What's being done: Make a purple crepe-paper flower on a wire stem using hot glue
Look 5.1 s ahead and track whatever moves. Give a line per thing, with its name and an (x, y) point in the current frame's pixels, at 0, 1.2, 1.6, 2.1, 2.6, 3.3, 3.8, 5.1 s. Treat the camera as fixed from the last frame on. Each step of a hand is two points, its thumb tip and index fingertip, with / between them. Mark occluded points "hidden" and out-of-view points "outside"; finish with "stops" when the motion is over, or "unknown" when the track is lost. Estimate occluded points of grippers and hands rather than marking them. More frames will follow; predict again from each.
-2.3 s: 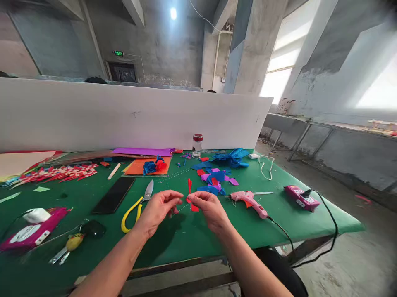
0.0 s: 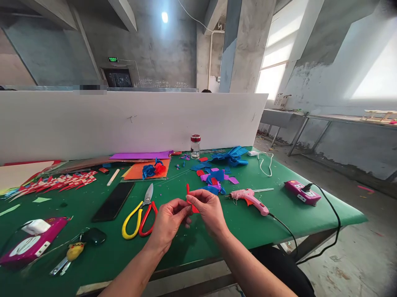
wire stem with red paper bud: (188, 191) (191, 197) (186, 195) (180, 190) (179, 190) (180, 190) (180, 189) (177, 188)
left hand: (195, 205)/(193, 209) (197, 209)/(198, 215) (192, 205)/(190, 210) (183, 199)/(183, 203) (182, 199)/(183, 206) (184, 199)/(183, 205) (184, 200)/(183, 206) (180, 199)/(180, 205)
right hand: (186, 196)/(188, 197) (190, 202)/(192, 207) (200, 195)/(199, 194) (223, 164)/(224, 166) (213, 171)/(214, 169) (206, 175)/(208, 174) (206, 178)/(206, 176) (209, 156)/(210, 154)

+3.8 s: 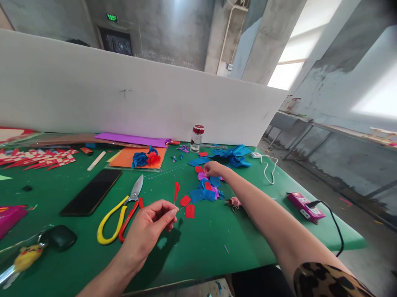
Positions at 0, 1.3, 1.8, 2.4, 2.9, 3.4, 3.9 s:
right hand: (204, 176)/(204, 173) (211, 152)/(212, 150) (201, 158)/(202, 156) (203, 156)/(204, 153) (211, 167)/(211, 168) (197, 196)/(196, 192) (223, 168)/(223, 166)

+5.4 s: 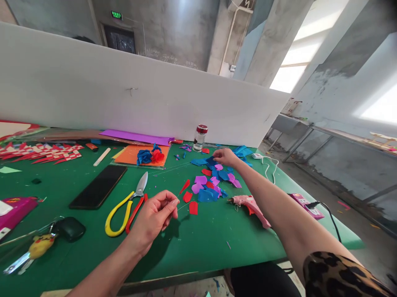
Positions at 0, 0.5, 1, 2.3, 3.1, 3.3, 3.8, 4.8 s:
wire stem with red paper bud: (185, 187) (183, 186) (182, 186) (174, 184) (177, 186) (182, 188) (180, 197) (169, 187)
blue crepe-paper petal: hidden hidden hidden (201, 216) (193, 204) (191, 212) (187, 215) (181, 204)
left hand: (180, 199)/(177, 207) (178, 198)/(175, 204) (178, 198)/(175, 205) (182, 201)/(177, 198) (192, 204)/(185, 209) (192, 206)/(186, 208) (190, 211)/(184, 216) (180, 202)/(176, 204)
right hand: (215, 159)/(213, 158) (216, 166)/(217, 166) (207, 161)/(208, 159) (200, 208)/(196, 203) (193, 207)/(192, 204) (189, 214)/(191, 209) (182, 222)/(190, 228) (204, 204)/(204, 207)

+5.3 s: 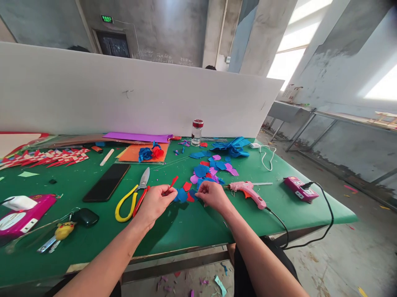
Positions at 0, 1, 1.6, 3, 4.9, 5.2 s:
wire stem with red paper bud: (174, 182) (177, 184) (176, 184) (169, 172) (186, 189) (186, 191)
purple crepe-paper petal: (194, 179) (194, 179) (194, 179) (191, 173) (191, 211) (191, 211)
blue crepe-paper petal: (181, 196) hidden hidden (173, 195) stops
blue crepe-paper petal: (194, 193) (212, 163) hidden hidden hidden hidden
left hand: (179, 193)/(177, 197) (182, 191)/(182, 194) (181, 191)/(179, 198) (176, 185)/(175, 188) (191, 207)/(186, 210) (190, 208)/(184, 209)
right hand: (197, 195)/(199, 196) (215, 168)/(215, 168) (205, 171)/(199, 169) (194, 174)/(191, 173) (249, 194)/(257, 201) unknown

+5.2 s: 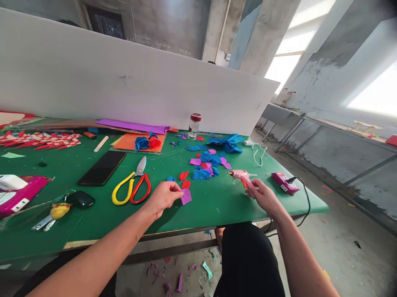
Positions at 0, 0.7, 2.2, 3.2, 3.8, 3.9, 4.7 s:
pink hot glue gun: (234, 182) (220, 189) (207, 197) (207, 197) (209, 195) (209, 195) (212, 193)
left hand: (186, 194)/(179, 195) (182, 198)/(179, 198) (176, 201)/(178, 200) stops

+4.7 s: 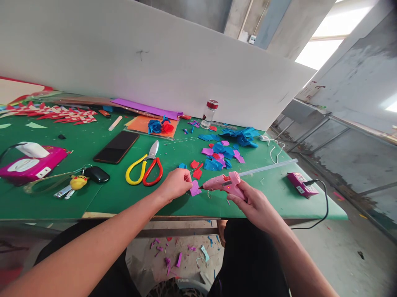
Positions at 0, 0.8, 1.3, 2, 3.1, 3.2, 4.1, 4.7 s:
wire stem with red paper bud: hidden hidden hidden hidden hidden hidden (197, 162) (174, 132)
pink hot glue gun: (228, 183) (220, 186) (223, 185) (230, 182) (228, 183) (230, 182) (249, 178) (256, 178)
purple crepe-paper petal: (195, 189) (195, 187) (195, 188) (196, 189) (196, 188) (196, 188) (198, 181) (176, 159)
left hand: (189, 186)/(189, 187) (189, 186)/(190, 186) (189, 186)/(190, 186) (190, 186)/(190, 187) (191, 186)/(191, 187) (191, 186)/(191, 187) (196, 178)/(191, 178) (175, 155)/(168, 156)
right hand: (231, 194)/(229, 191) (225, 197)/(221, 191) (227, 194)/(225, 193) (231, 192)/(235, 195) (231, 192)/(232, 193) (232, 191)/(233, 193) (253, 180)/(254, 180) (206, 160)/(199, 161)

